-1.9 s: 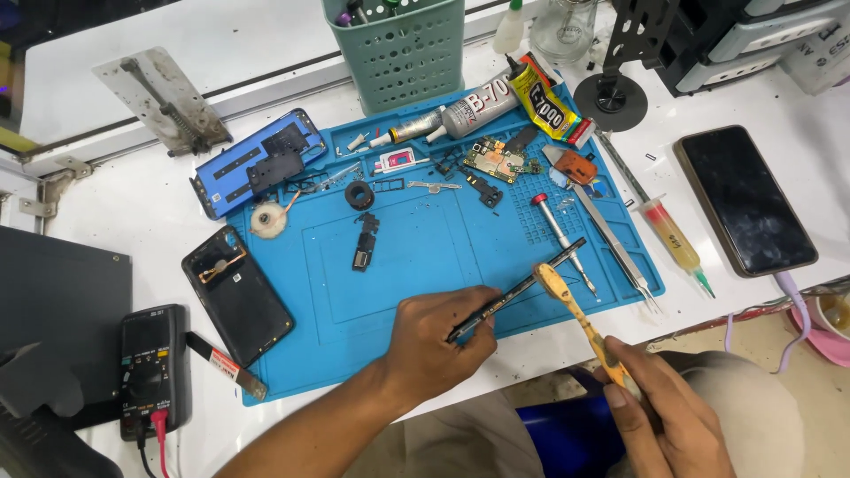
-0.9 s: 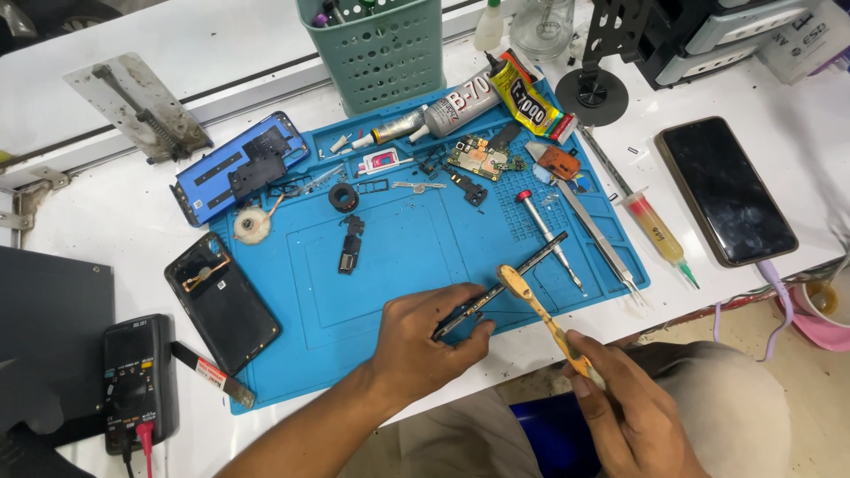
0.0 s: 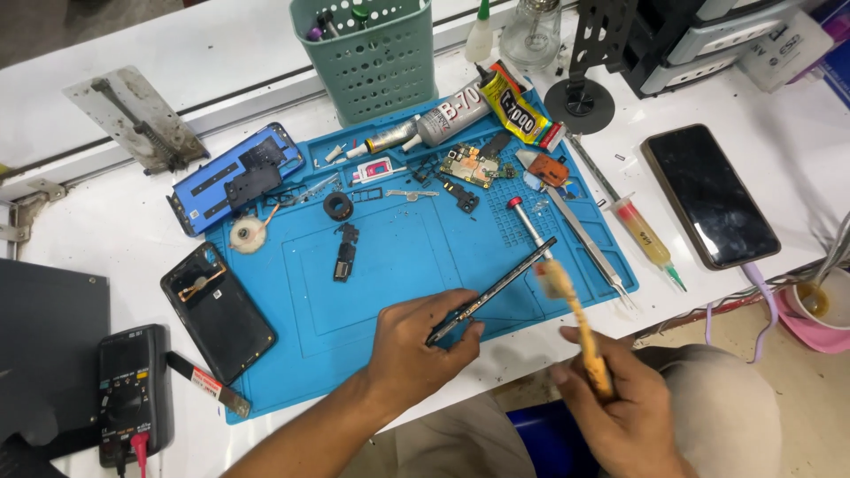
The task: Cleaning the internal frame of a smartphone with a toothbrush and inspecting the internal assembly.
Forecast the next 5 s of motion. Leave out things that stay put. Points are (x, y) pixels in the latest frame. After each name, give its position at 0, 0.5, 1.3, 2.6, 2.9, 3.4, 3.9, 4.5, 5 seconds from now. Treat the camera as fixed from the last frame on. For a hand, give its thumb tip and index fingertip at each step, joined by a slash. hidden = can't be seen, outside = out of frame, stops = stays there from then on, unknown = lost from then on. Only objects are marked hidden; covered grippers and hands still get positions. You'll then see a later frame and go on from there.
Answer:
yellow-orange toothbrush: (582, 325) (512, 308) (671, 283) (667, 208) (660, 225) (552, 332) (526, 336) (560, 348) (554, 406)
right hand: (559, 371)/(564, 333) (526, 332)/(526, 329) (640, 325)/(644, 307) (661, 250)/(674, 241) (664, 283)/(665, 255) (603, 387)/(587, 330) (570, 400)/(551, 347) (590, 402)/(585, 359) (563, 417)/(563, 415)

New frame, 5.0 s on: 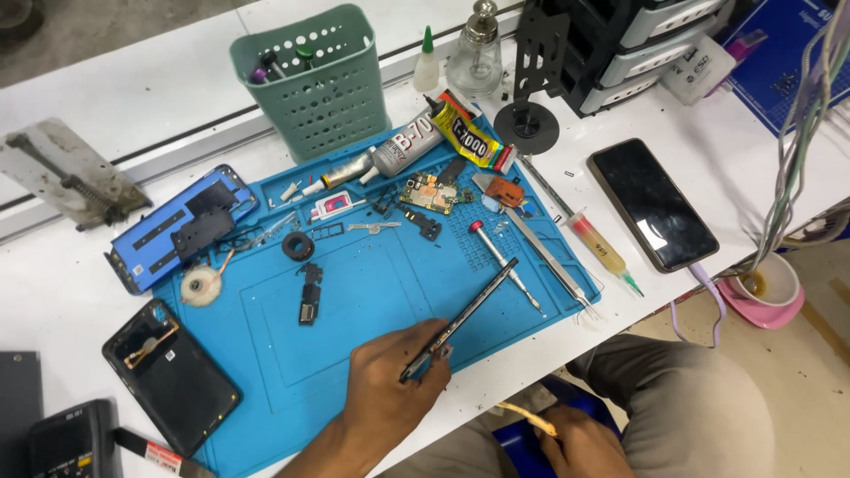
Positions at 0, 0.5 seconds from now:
right hand: (544, 432)/(544, 429) (524, 367)/(532, 357)

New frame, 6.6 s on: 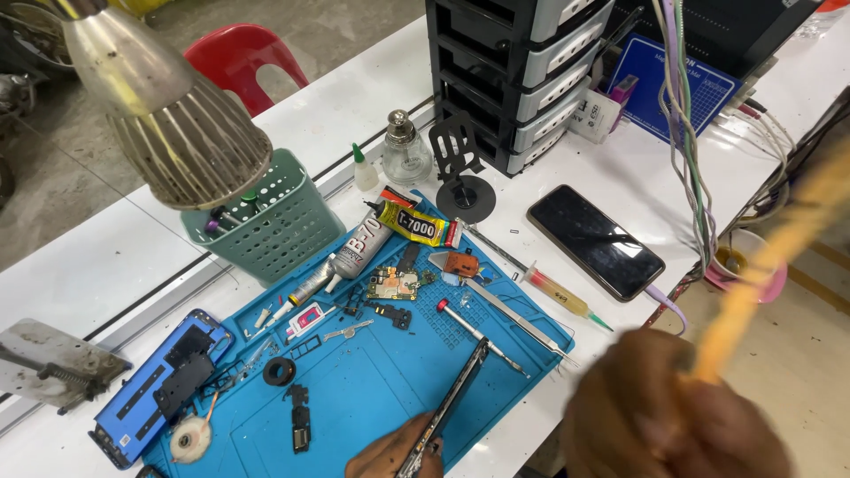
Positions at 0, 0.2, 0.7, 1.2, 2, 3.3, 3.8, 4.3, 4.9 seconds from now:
yellow-orange toothbrush: (757, 272) (506, 313) (446, 401) (445, 414) (443, 424) (443, 413) (461, 387) (478, 419) (488, 387)
black smartphone frame with screen: (446, 408) (440, 407) (437, 404) (438, 403) (440, 405) (439, 404) (445, 403) (437, 404) (429, 401)
left hand: (426, 427)/(438, 409) (424, 418)/(437, 401) (429, 424)/(432, 403) (420, 434)/(420, 402) (409, 420)/(423, 405) (419, 435)/(422, 405) (432, 435)/(434, 408) (421, 441)/(421, 410) (421, 434)/(424, 412)
right hand: (696, 393)/(662, 440) (527, 357)/(500, 352) (483, 425)/(450, 396) (477, 443)/(449, 426) (475, 451)/(452, 437) (476, 445)/(446, 419) (502, 411)/(471, 387) (515, 432)/(489, 404) (531, 412)/(513, 381)

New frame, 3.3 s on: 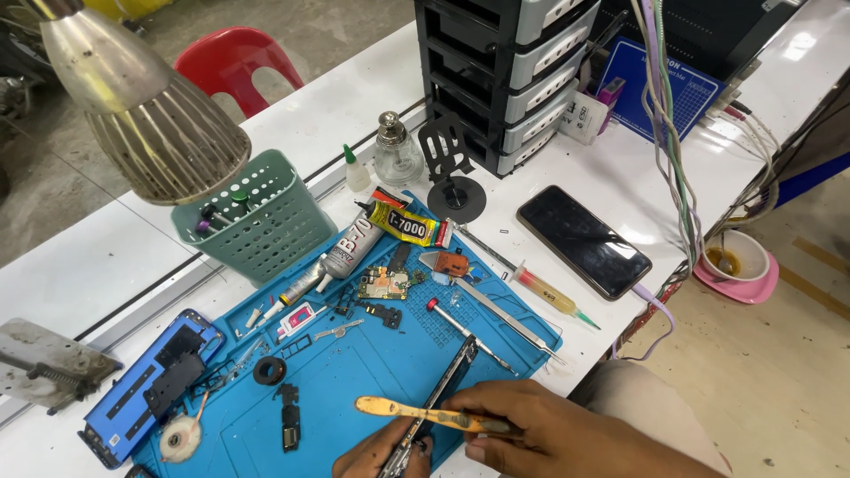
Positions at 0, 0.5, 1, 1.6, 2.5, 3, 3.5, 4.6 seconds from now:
yellow-orange toothbrush: (432, 414) (450, 389) (468, 420) (478, 389) (476, 387) (486, 369) (484, 389) (497, 371)
right hand: (463, 446)/(435, 421) (490, 413)/(460, 389) (504, 433)/(478, 406) (520, 413)/(503, 383) (519, 411)/(500, 381) (530, 404)/(521, 372) (532, 416)/(510, 387) (543, 406)/(534, 376)

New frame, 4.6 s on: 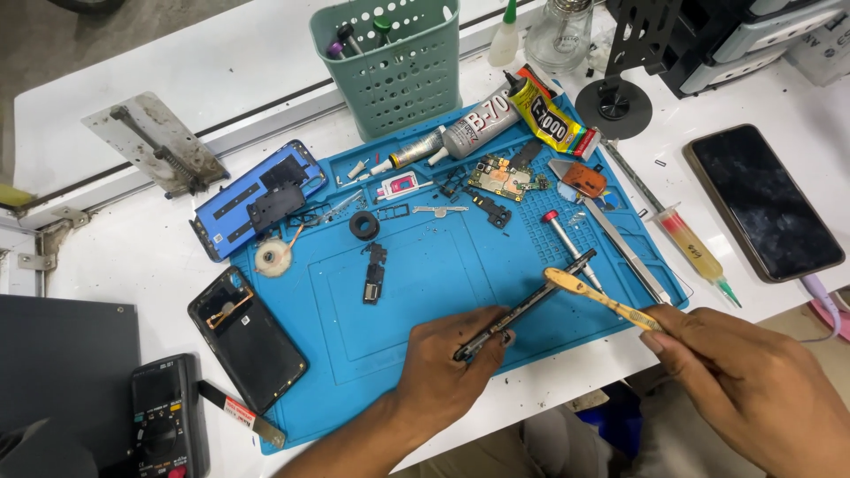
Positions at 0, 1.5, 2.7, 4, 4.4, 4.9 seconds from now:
yellow-orange toothbrush: (608, 301) (642, 331) (534, 315) (519, 364) (539, 324) (522, 359)
black smartphone frame with screen: (525, 307) (524, 309) (446, 349) (446, 358) stops
left hand: (505, 336)/(508, 310) (408, 335)/(476, 275) (449, 314)/(451, 296) (453, 323)/(464, 297) (457, 323)/(474, 294) (456, 324)/(472, 298)
right hand: (655, 352)/(649, 321) (600, 334)/(605, 313) (575, 348)/(546, 351) (569, 383)/(538, 358) (584, 356)/(562, 322) (568, 381)/(536, 354)

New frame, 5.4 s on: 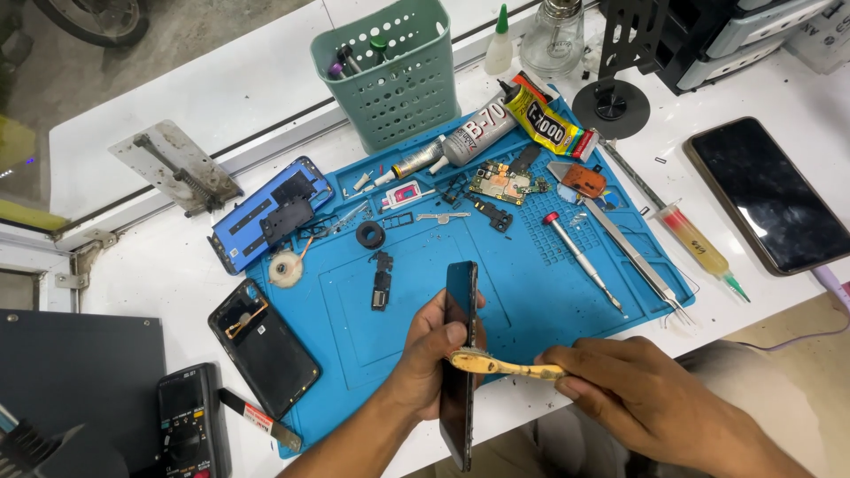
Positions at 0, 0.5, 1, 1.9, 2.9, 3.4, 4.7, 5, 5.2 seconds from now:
yellow-orange toothbrush: (515, 369) (522, 338) (521, 356) (527, 344) (542, 317) (514, 328) (556, 351) (532, 316) (539, 323)
left hand: (467, 329)/(480, 304) (469, 337)/(493, 306) (459, 329)/(490, 304) (462, 328)/(487, 306) (453, 326)/(488, 306) stops
right hand: (567, 385)/(531, 361) (563, 360)/(536, 333) (560, 373)/(528, 356) (560, 374)/(529, 371) (567, 354)/(535, 353) (542, 362)/(532, 371) (584, 380)/(552, 372) (565, 355)/(545, 333) (574, 359)/(553, 362)

